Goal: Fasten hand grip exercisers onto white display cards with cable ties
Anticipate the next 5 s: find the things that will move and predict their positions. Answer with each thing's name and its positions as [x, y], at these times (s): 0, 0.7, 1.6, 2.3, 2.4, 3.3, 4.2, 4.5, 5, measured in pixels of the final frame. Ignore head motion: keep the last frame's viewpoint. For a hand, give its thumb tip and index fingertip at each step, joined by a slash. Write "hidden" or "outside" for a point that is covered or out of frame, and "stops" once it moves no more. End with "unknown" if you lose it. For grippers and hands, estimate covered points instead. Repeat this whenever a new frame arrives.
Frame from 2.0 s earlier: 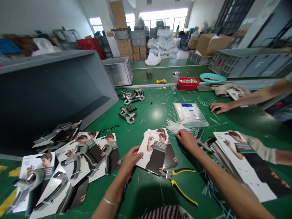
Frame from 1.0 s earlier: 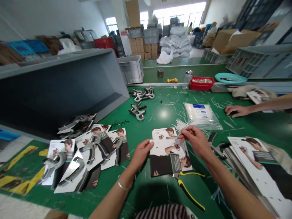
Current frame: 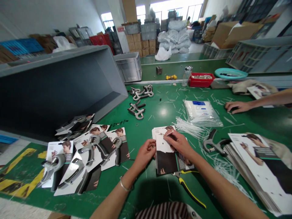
white printed display card: [170, 154] [167, 155] [168, 157] [165, 146] stops
gray and black hand grip exerciser: [136, 113] [136, 113] [136, 113] [136, 113] [136, 113] [164, 138] [165, 146] stops
white cable tie: [165, 135] [160, 138] [155, 139] [157, 154] [157, 154] hidden hidden hidden hidden
left hand: [157, 145]/[158, 142] [155, 149]/[158, 148] [152, 142]/[154, 141] [137, 132]/[140, 131] [134, 121]/[139, 117] [156, 137]/[160, 129] [166, 140]/[167, 140] stops
right hand: [166, 137]/[165, 138] [161, 140]/[159, 140] [159, 148]/[159, 148] [169, 148]/[168, 149] [169, 147]/[168, 149] [170, 141]/[167, 132] [168, 142]/[168, 144] [167, 144]/[167, 146] [166, 145]/[166, 147]

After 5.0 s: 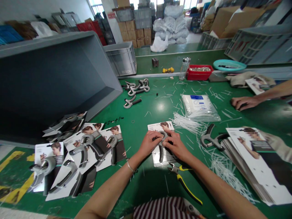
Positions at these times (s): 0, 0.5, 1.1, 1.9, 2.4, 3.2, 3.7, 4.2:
yellow-handled cutting pliers: [182, 175] [182, 175] [182, 175] [182, 175] [182, 175] [182, 175] [190, 185] [177, 150]
left hand: [163, 139]/[164, 139] [166, 144]/[166, 146] [159, 159]/[155, 156] [158, 154]/[158, 154] [159, 155]/[158, 156] [158, 157]/[156, 154] [158, 142]/[157, 143] [159, 147]/[157, 141]
right hand: [163, 142]/[163, 145] [166, 139]/[163, 135] [166, 158]/[167, 159] [163, 154]/[166, 156] [161, 155]/[164, 156] [172, 155]/[172, 155] [197, 195]/[191, 190] [181, 157]/[177, 142]

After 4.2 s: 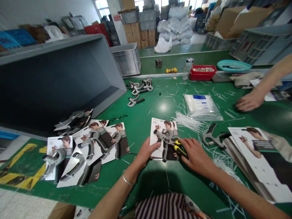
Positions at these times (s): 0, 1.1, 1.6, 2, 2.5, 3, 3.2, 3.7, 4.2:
white printed display card: [162, 139] [155, 127] [148, 130] [117, 133] [72, 136] stops
white printed display card: [176, 133] [176, 133] [176, 133] [176, 133] [167, 139] [169, 137] [163, 144] [154, 150] [156, 144]
gray and black hand grip exerciser: [164, 139] [156, 126] [150, 130] [121, 133] [74, 138] stops
yellow-handled cutting pliers: [178, 147] [170, 152] [169, 171] [201, 160] stops
white cable tie: hidden hidden hidden hidden [197, 120] [193, 122] [184, 128] [168, 139] [161, 141]
left hand: [161, 143]/[159, 138] [156, 134]/[153, 130] [146, 134]/[143, 132] unknown
right hand: [182, 153]/[178, 139] [172, 158]/[170, 147] [176, 178]/[169, 167] [194, 132]/[192, 131] [198, 119]/[198, 123] [195, 121]/[193, 123] [189, 121]/[188, 124] [167, 140]/[167, 139] [161, 142]/[160, 143]

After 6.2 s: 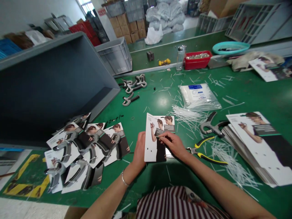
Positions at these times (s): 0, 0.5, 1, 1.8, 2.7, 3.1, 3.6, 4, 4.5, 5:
white printed display card: [155, 139] [156, 137] [153, 137] [153, 139] [153, 136] [154, 140] [162, 138] [157, 134] [167, 145] [160, 139]
white cable tie: hidden hidden hidden hidden hidden hidden [180, 118] [187, 104] [179, 113] [164, 142]
left hand: [152, 141]/[154, 135] [154, 145]/[158, 140] unknown
right hand: [162, 138]/[159, 137] [160, 134]/[156, 134] [158, 132]/[155, 133] [157, 134]/[153, 134] [155, 137]/[153, 136] [159, 134]/[158, 136] [182, 121]/[181, 120] [192, 101]/[189, 103] [182, 110]/[181, 114] [161, 139]/[163, 141]

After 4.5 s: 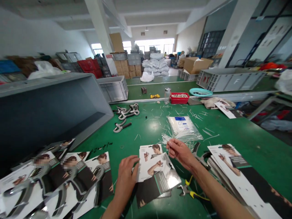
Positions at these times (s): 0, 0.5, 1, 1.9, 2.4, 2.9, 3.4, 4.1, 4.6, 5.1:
white printed display card: [157, 180] [150, 172] [151, 178] [154, 173] [153, 172] [153, 177] [154, 181] [153, 187] [150, 171] [153, 171]
white cable tie: [167, 145] [154, 177] [156, 167] [160, 160] [152, 148] [145, 154] [143, 158] [137, 165] [139, 180] [146, 188]
left hand: [142, 164]/[142, 161] [154, 183]/[153, 188] [140, 175]/[138, 167] [143, 166]/[144, 158] [141, 157]/[142, 154] [137, 189]/[142, 182] [137, 176]/[141, 173] [134, 168]/[136, 163] [137, 185]/[134, 184] [137, 137]/[139, 134]
right hand: [170, 142]/[169, 145] [152, 173]/[153, 175] [158, 166]/[159, 169] [156, 159]/[154, 156] [149, 151]/[149, 150] [146, 156]/[148, 157] [146, 159]/[146, 159] [139, 174]/[141, 172] [161, 159]/[158, 159] [160, 168]/[158, 168]

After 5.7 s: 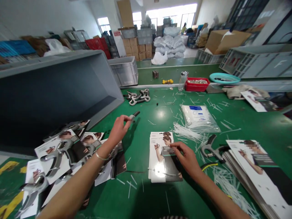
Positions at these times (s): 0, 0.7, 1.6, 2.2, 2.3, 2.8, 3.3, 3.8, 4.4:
white printed display card: [164, 158] [163, 162] [162, 160] [162, 160] [162, 160] [162, 159] [162, 159] [160, 151] [160, 150]
gray and black hand grip exerciser: [132, 117] [163, 158] [164, 163] [163, 163] [163, 163] [164, 161] [164, 161] [162, 152] [163, 146]
left hand: [132, 122]/[131, 121] [162, 144]/[163, 141] [158, 157]/[161, 155] [165, 155]/[166, 155] [164, 155]/[166, 155] [163, 154]/[165, 153] [163, 153]/[165, 153] [161, 142]/[162, 143] [166, 150]/[165, 152]
right hand: [173, 147]/[170, 146] [172, 159]/[173, 154] [172, 168]/[171, 163] [168, 162]/[165, 162] [168, 165]/[164, 162] [166, 159]/[165, 161] [165, 158]/[165, 161] [162, 146]/[162, 147] [164, 145]/[162, 142]

